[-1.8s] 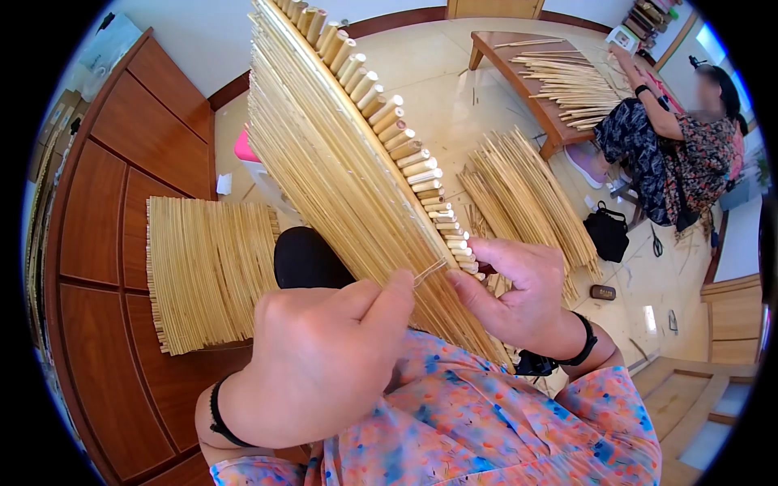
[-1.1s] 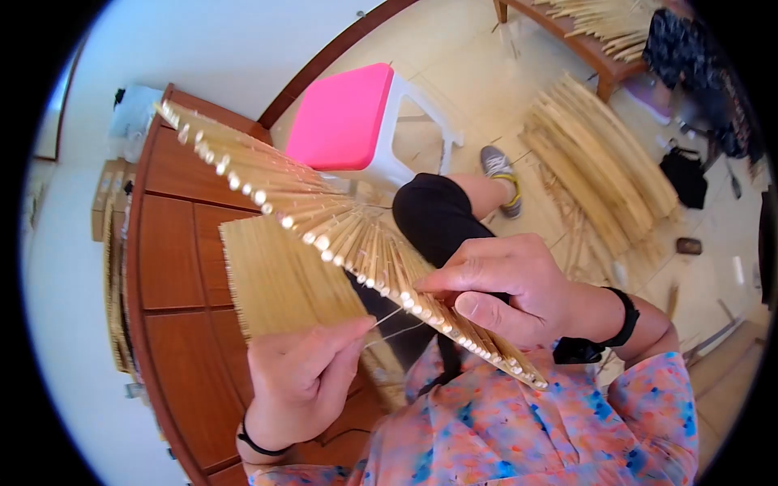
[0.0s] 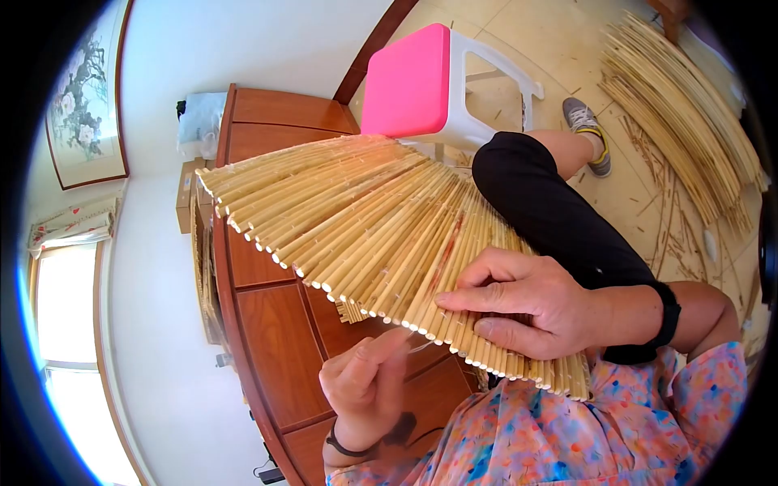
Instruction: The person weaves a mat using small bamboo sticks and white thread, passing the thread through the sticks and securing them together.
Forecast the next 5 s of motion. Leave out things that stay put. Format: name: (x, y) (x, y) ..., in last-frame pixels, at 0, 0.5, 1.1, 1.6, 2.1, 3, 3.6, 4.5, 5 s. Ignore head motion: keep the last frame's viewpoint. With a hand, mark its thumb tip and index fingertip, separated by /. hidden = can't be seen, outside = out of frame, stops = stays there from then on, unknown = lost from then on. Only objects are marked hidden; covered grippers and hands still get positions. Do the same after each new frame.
woven bamboo stick mat: (395, 237) (393, 233) (397, 233) (388, 232) (381, 233) (374, 230) (341, 222) (251, 306) (428, 168)
needle with white thread: (413, 335) (411, 334) (443, 304) (446, 302) (443, 301) (454, 295) (462, 287) (320, 353) hidden
left hand: (398, 342)/(400, 328) (392, 344)/(396, 332) (405, 335)/(399, 337) (405, 331)/(403, 328) (412, 327)/(405, 340) (409, 326)/(403, 340) (283, 304)/(247, 273) (243, 355)/(224, 330) (418, 267)/(407, 256)
right hand: (483, 321)/(438, 301) (473, 330)/(434, 299) (476, 331)/(435, 300) (475, 339)/(437, 293) (471, 338)/(428, 296) (476, 337)/(432, 297) (485, 372)/(440, 288) (386, 376)/(312, 360) (526, 269)/(524, 260)

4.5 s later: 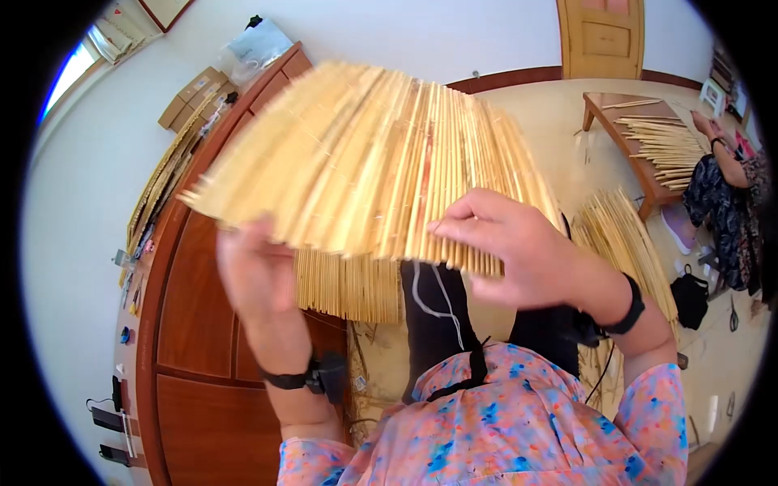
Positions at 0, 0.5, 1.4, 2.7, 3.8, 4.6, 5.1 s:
woven bamboo stick mat: (389, 164) (452, 202) (471, 205) (484, 201) stops
left hand: (266, 216)/(249, 184) (400, 269)/(391, 257) (493, 261)/(492, 245) (503, 249)/(500, 246) (508, 247)/(508, 243) (518, 247)/(513, 247) (508, 257)/(512, 251)
right hand: (475, 273)/(438, 227) (511, 287)/(510, 283) (513, 255)/(509, 267) (505, 260)/(504, 262) (508, 260)/(507, 260) stops

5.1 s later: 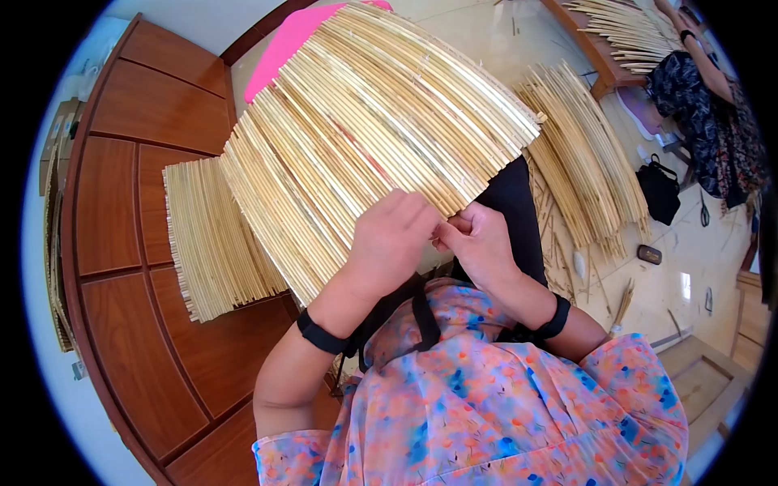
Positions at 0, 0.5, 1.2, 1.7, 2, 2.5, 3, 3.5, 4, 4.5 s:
woven bamboo stick mat: (371, 140) (369, 145) (368, 144) (370, 154) (378, 166) (374, 161) (380, 158) (387, 152) (383, 146) (385, 146)
needle with white thread: hidden (427, 217) (411, 190) (120, 153) (55, 165) (401, 192) (310, 197) (312, 204) stops
left hand: (427, 228)/(432, 220) (423, 215)/(418, 214) (402, 171)/(404, 180) (72, 123)/(84, 103) unknown
right hand: (432, 220)/(433, 220) (433, 223)/(435, 219) (437, 218)/(440, 219) (442, 216)/(443, 215) (449, 215)/(460, 226) (461, 207)/(464, 215) (464, 208)/(464, 212) (466, 198)/(466, 210) (464, 197)/(465, 209) (525, 131)/(492, 149)

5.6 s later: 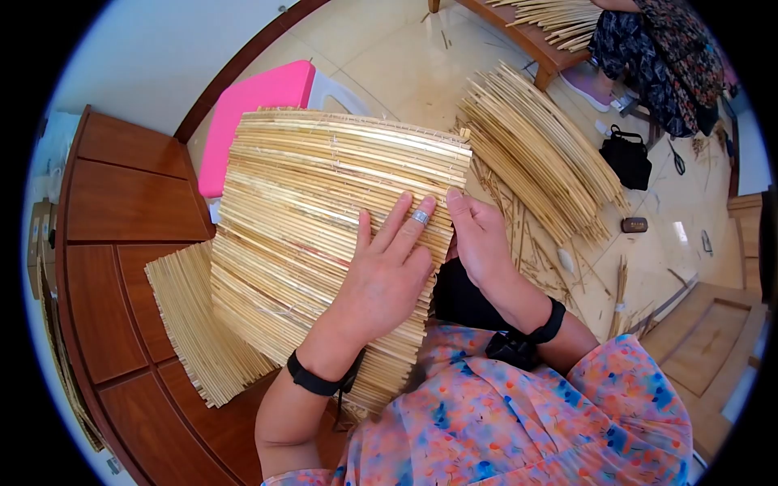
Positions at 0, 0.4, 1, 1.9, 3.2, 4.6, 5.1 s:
woven bamboo stick mat: (334, 237) (333, 241) (335, 240) (335, 251) (324, 283) stops
needle with white thread: (286, 312) (286, 312) (286, 312) hidden hidden (256, 336) (289, 335)
left hand: (425, 268)/(413, 265) (423, 270)/(410, 266) (425, 271)/(414, 267) (425, 274)/(411, 275) (369, 287)/(356, 288) (255, 337)/(257, 342) (286, 339)/(278, 333)
right hand: (451, 190)/(433, 218) (452, 191)/(437, 214) (437, 227)/(431, 218) (437, 229)/(434, 229) (421, 283)/(421, 294) (424, 281)/(418, 286) (422, 282)/(415, 287)

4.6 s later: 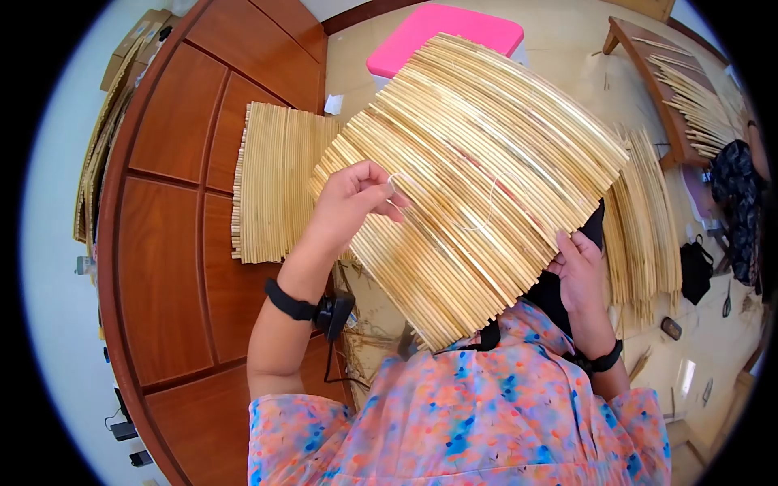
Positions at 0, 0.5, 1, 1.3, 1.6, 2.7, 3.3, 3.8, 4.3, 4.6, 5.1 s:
woven bamboo stick mat: (468, 182) (471, 184) (481, 180) (490, 182) (496, 180) (504, 177) (508, 177) (506, 180) (635, 130) (714, 150) (510, 160)
needle with white thread: (394, 182) (418, 205) (457, 191) (468, 198) (528, 227) (539, 230) (546, 234) (559, 243) (660, 231) (694, 288) (503, 284)
left hand: (391, 183)/(388, 189) (413, 206)/(407, 197) (446, 197)/(440, 191) (467, 202)/(470, 201) (521, 238)/(521, 232) (525, 233)/(535, 228) (533, 232)/(537, 231) (544, 230)/(540, 227) (629, 251)/(656, 240) (665, 321)/(707, 308) (471, 326)/(501, 307)
right hand: (560, 230)/(548, 234) (559, 230)/(547, 233) (554, 234)/(546, 236) (550, 245)/(540, 243) (551, 246)/(541, 246) (549, 243)/(540, 244) (548, 252)/(539, 240) (535, 252)/(522, 248) (644, 245)/(638, 227) (688, 296)/(705, 264) (552, 313)/(578, 277)

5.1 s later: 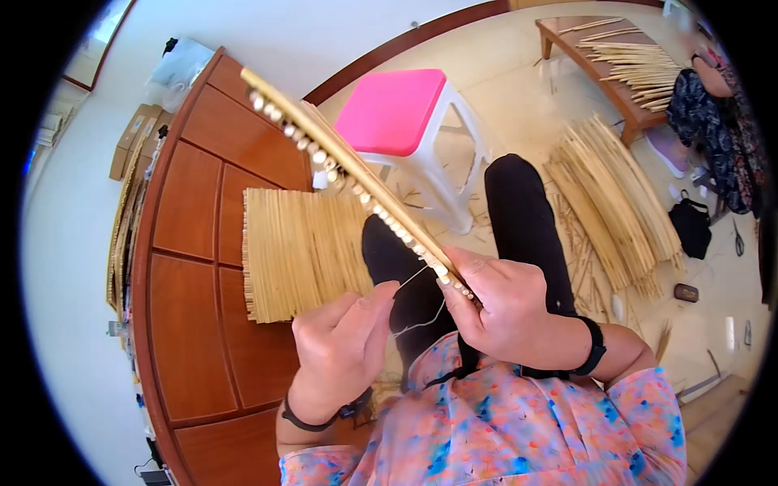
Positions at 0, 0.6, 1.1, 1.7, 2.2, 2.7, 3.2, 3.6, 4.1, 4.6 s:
woven bamboo stick mat: (365, 188) (359, 205) (365, 202) (366, 201) (366, 201) (369, 203) (366, 199) (327, 230) (223, 276) (408, 194)
needle with white thread: (413, 277) (370, 291) (370, 289) (369, 290) (371, 291) (417, 268) (436, 243) (426, 267) hidden hidden
left hand: (382, 306)/(389, 284) (362, 297)/(366, 284) (361, 285)/(366, 275) (362, 286)/(363, 282) (365, 287)/(368, 278) (380, 276)/(374, 272) (340, 266)/(307, 229) (296, 213)/(256, 135) (170, 395)/(141, 340) (386, 299)/(393, 292)
right hand: (447, 287)/(449, 251) (412, 295)/(414, 259) (415, 290)/(417, 256) (416, 291)/(418, 255) (415, 291)/(418, 257) (417, 290)/(418, 260) (435, 281)/(431, 248) (426, 312)/(416, 292) (379, 290)/(343, 271) (492, 211)/(475, 199)

